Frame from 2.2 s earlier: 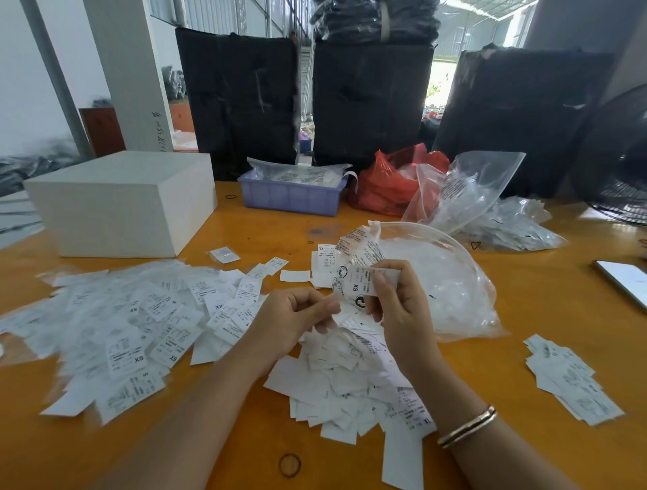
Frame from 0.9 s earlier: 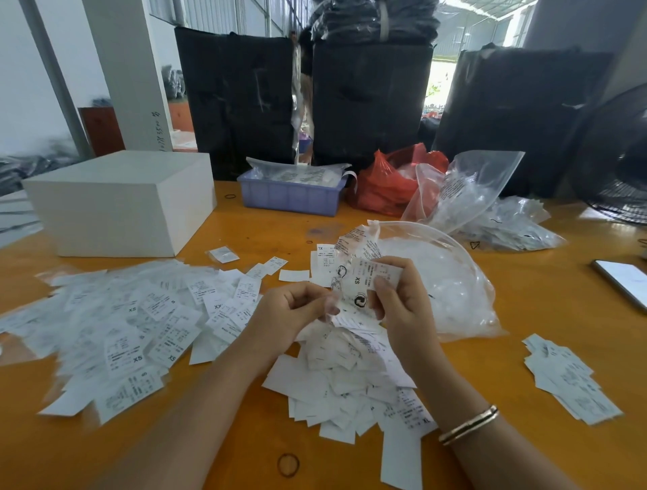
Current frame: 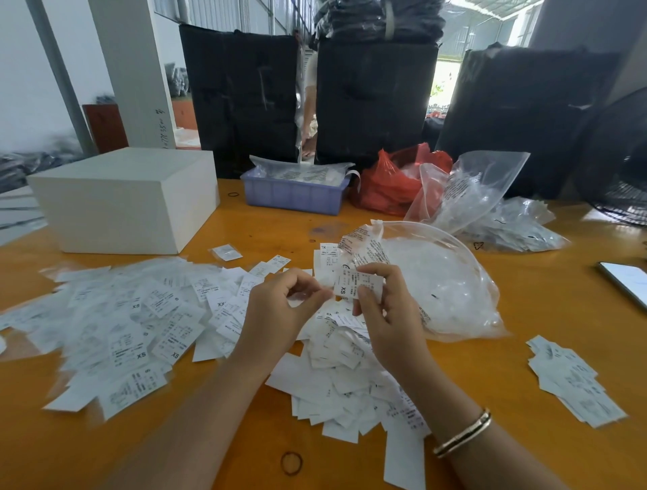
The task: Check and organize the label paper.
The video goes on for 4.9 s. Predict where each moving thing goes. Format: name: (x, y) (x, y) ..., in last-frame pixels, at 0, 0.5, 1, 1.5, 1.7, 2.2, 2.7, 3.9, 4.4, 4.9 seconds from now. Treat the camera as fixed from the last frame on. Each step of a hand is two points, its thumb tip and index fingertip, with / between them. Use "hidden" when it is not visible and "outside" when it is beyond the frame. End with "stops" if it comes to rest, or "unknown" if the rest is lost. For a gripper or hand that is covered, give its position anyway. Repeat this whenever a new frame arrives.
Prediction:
white printed size label: hidden hidden hidden hidden hidden hidden hidden (360, 309) (372, 300) (356, 315)
small clear plastic sleeve: hidden hidden hidden hidden hidden (411, 286) (334, 305) (319, 297) (318, 294) (328, 301)
left hand: (331, 289)/(322, 289) (336, 292)/(330, 289) (344, 303)/(342, 305) (284, 288)/(279, 275) (279, 292)/(274, 271) (320, 305)/(325, 297) (336, 313)/(345, 273) (307, 281)/(315, 280) (333, 295)/(331, 290) (335, 299)/(345, 303)
right hand: (358, 285)/(353, 274) (354, 290)/(350, 289) (336, 305)/(322, 270) (413, 286)/(409, 282) (412, 293)/(404, 289) (425, 294)/(405, 272) (348, 302)/(343, 276) (360, 294)/(350, 294) (370, 287)/(372, 258) (362, 298)/(346, 273)

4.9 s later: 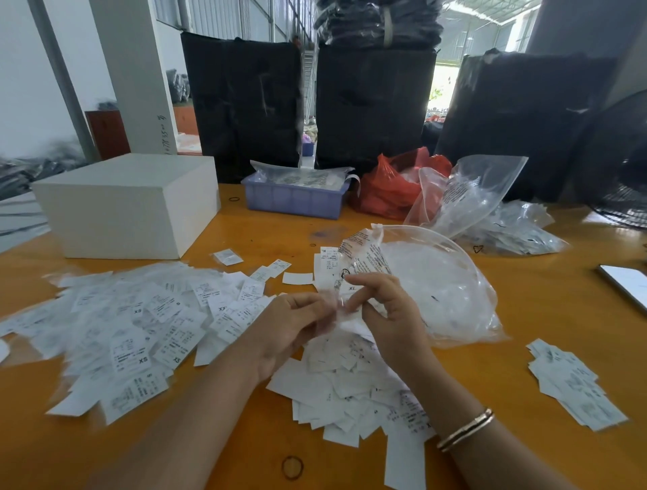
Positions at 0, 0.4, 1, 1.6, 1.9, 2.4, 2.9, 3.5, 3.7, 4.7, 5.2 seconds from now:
white printed size label: (356, 319) (337, 276) (366, 278) (366, 283) (365, 285) (363, 288) (346, 292) (320, 320) (308, 312) hidden hidden
small clear plastic sleeve: (329, 305) (326, 288) (330, 301) (327, 303) (327, 306) (327, 308) (327, 309) (320, 320) (308, 312) hidden hidden
left hand: (335, 304)/(345, 307) (333, 295)/(335, 291) (337, 305)/(337, 304) (337, 302)/(334, 309) (339, 301)/(340, 297) (329, 292)/(338, 293) (332, 295)/(332, 287) (328, 292)/(330, 290) (314, 288)/(316, 289) (335, 324)/(347, 313) (335, 312)/(347, 302)
right hand: (362, 302)/(345, 277) (340, 297)/(338, 299) (355, 282)/(352, 280) (352, 286)/(350, 282) (354, 287)/(355, 281) (355, 293)/(351, 298) (348, 291)/(357, 270) (334, 302)/(328, 306) (376, 272)/(365, 269) (417, 298)/(405, 295) (406, 272)/(408, 270)

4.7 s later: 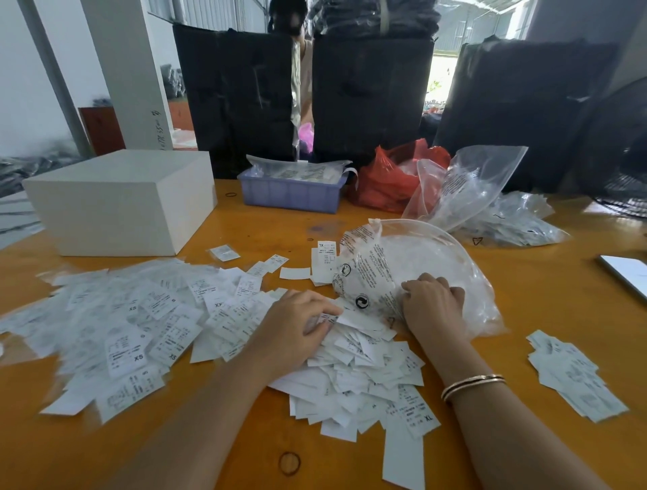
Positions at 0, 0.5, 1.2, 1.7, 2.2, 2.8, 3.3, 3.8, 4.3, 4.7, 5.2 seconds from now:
white printed size label: hidden hidden (355, 323) (369, 294) (366, 294) (351, 311) (354, 281) (350, 286) (347, 293) stops
small clear plastic sleeve: hidden (398, 276) (307, 277) (315, 295) (303, 285) (312, 284) (320, 296) (322, 297) (324, 297) stops
left hand: (332, 318)/(344, 307) (332, 306)/(344, 296) (320, 286)/(319, 285) (318, 298)/(324, 296) (308, 284)/(309, 283) (319, 281)/(317, 283) (325, 293)/(322, 293) (332, 297)/(327, 297) (333, 297)/(330, 293) stops
right hand: (415, 291)/(403, 288) (404, 265)/(406, 263) (343, 330)/(337, 313) (369, 282)/(366, 284) (374, 283)/(362, 262) (338, 295)/(331, 294) (366, 274)/(365, 267) (359, 280)/(360, 277) (360, 288)/(358, 282) (367, 284)/(358, 275) (367, 285)/(354, 269)

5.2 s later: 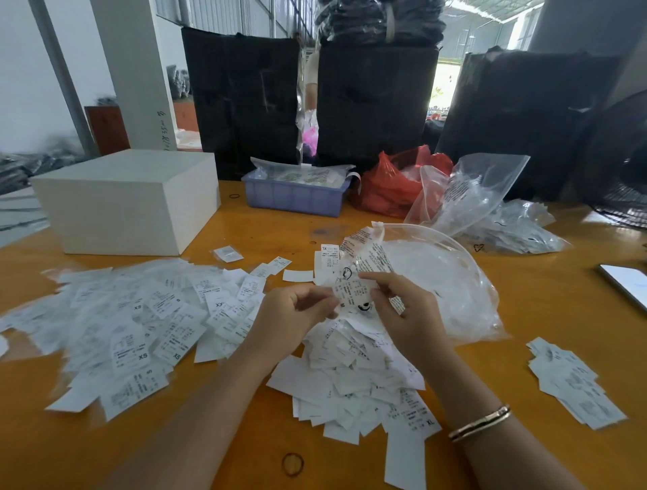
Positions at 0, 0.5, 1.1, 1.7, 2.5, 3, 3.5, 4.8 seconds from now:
white printed size label: (349, 293) (321, 322) hidden hidden hidden hidden hidden hidden
small clear plastic sleeve: (332, 302) (321, 322) hidden hidden hidden hidden hidden hidden
white printed size label: hidden hidden hidden hidden hidden (355, 326) (371, 303) (359, 302)
small clear plastic sleeve: hidden hidden hidden (392, 284) (327, 277) (311, 291) (314, 296) (333, 309)
left hand: (336, 299)/(338, 296) (336, 293)/(332, 288) (270, 298)/(265, 276) (319, 295)/(321, 292) (314, 287)/(316, 285) (305, 289)/(319, 279) (309, 283)/(320, 277) (344, 304)/(344, 297)
right hand: (371, 289)/(359, 273) (335, 305)/(323, 271) (411, 293)/(407, 275) (396, 282)/(387, 263) (352, 320)/(348, 312) (357, 316)/(347, 313) (382, 281)/(374, 282) (349, 301)/(341, 282)

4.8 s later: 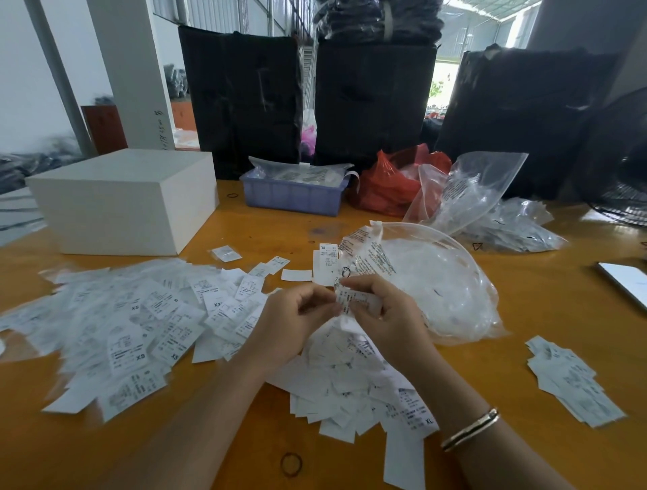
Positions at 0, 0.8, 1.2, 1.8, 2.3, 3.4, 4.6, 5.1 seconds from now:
white printed size label: (358, 301) (356, 316) (347, 299) (353, 304) (356, 309) (321, 325) hidden hidden
small clear plastic sleeve: (332, 308) (341, 319) (327, 305) (328, 307) (330, 312) (321, 325) hidden hidden
small clear plastic sleeve: hidden hidden hidden hidden hidden hidden (422, 276) (361, 282)
left hand: (343, 304)/(343, 296) (350, 312)/(351, 310) (333, 293)/(335, 292) (332, 295)/(335, 296) (341, 301)/(340, 303) (331, 298)/(332, 297) (340, 319)/(347, 314) (339, 294)/(348, 290)
right hand: (348, 300)/(339, 281) (355, 320)/(341, 265) (358, 297)/(357, 287) (347, 309)/(346, 305) (343, 304)/(351, 319) (344, 316)/(323, 303) (424, 274)/(419, 257) (375, 280)/(372, 277)

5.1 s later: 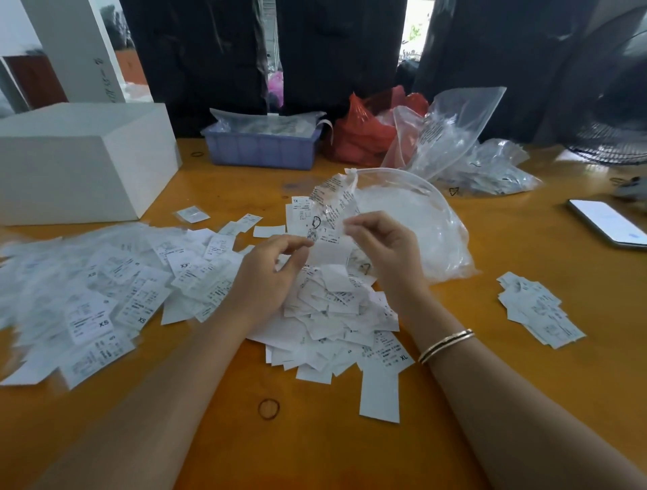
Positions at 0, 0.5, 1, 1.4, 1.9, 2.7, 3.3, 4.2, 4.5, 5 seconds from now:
white printed size label: hidden hidden hidden (330, 253) (330, 230) (318, 249) (305, 265) (281, 238) (249, 255) hidden
small clear plastic sleeve: (332, 229) (315, 250) (297, 238) (301, 247) (300, 242) (296, 251) (305, 263) (281, 238) (249, 255) hidden
left hand: (310, 244)/(319, 239) (313, 243)/(317, 237) (290, 240)/(290, 222) (297, 242)/(305, 240) (301, 233)/(299, 227) (291, 232)/(296, 229) (309, 248)/(305, 242) (279, 241)/(276, 199) (248, 259)/(235, 218) (310, 269)/(325, 255)
right hand: (346, 227)/(343, 222) (319, 246)/(321, 250) (351, 229)/(346, 214) (338, 233)/(332, 228) (344, 222)/(338, 212) (319, 244)/(319, 234) (318, 249)/(313, 245) (358, 222)/(349, 215) (396, 234)/(383, 224) (390, 239)/(382, 231)

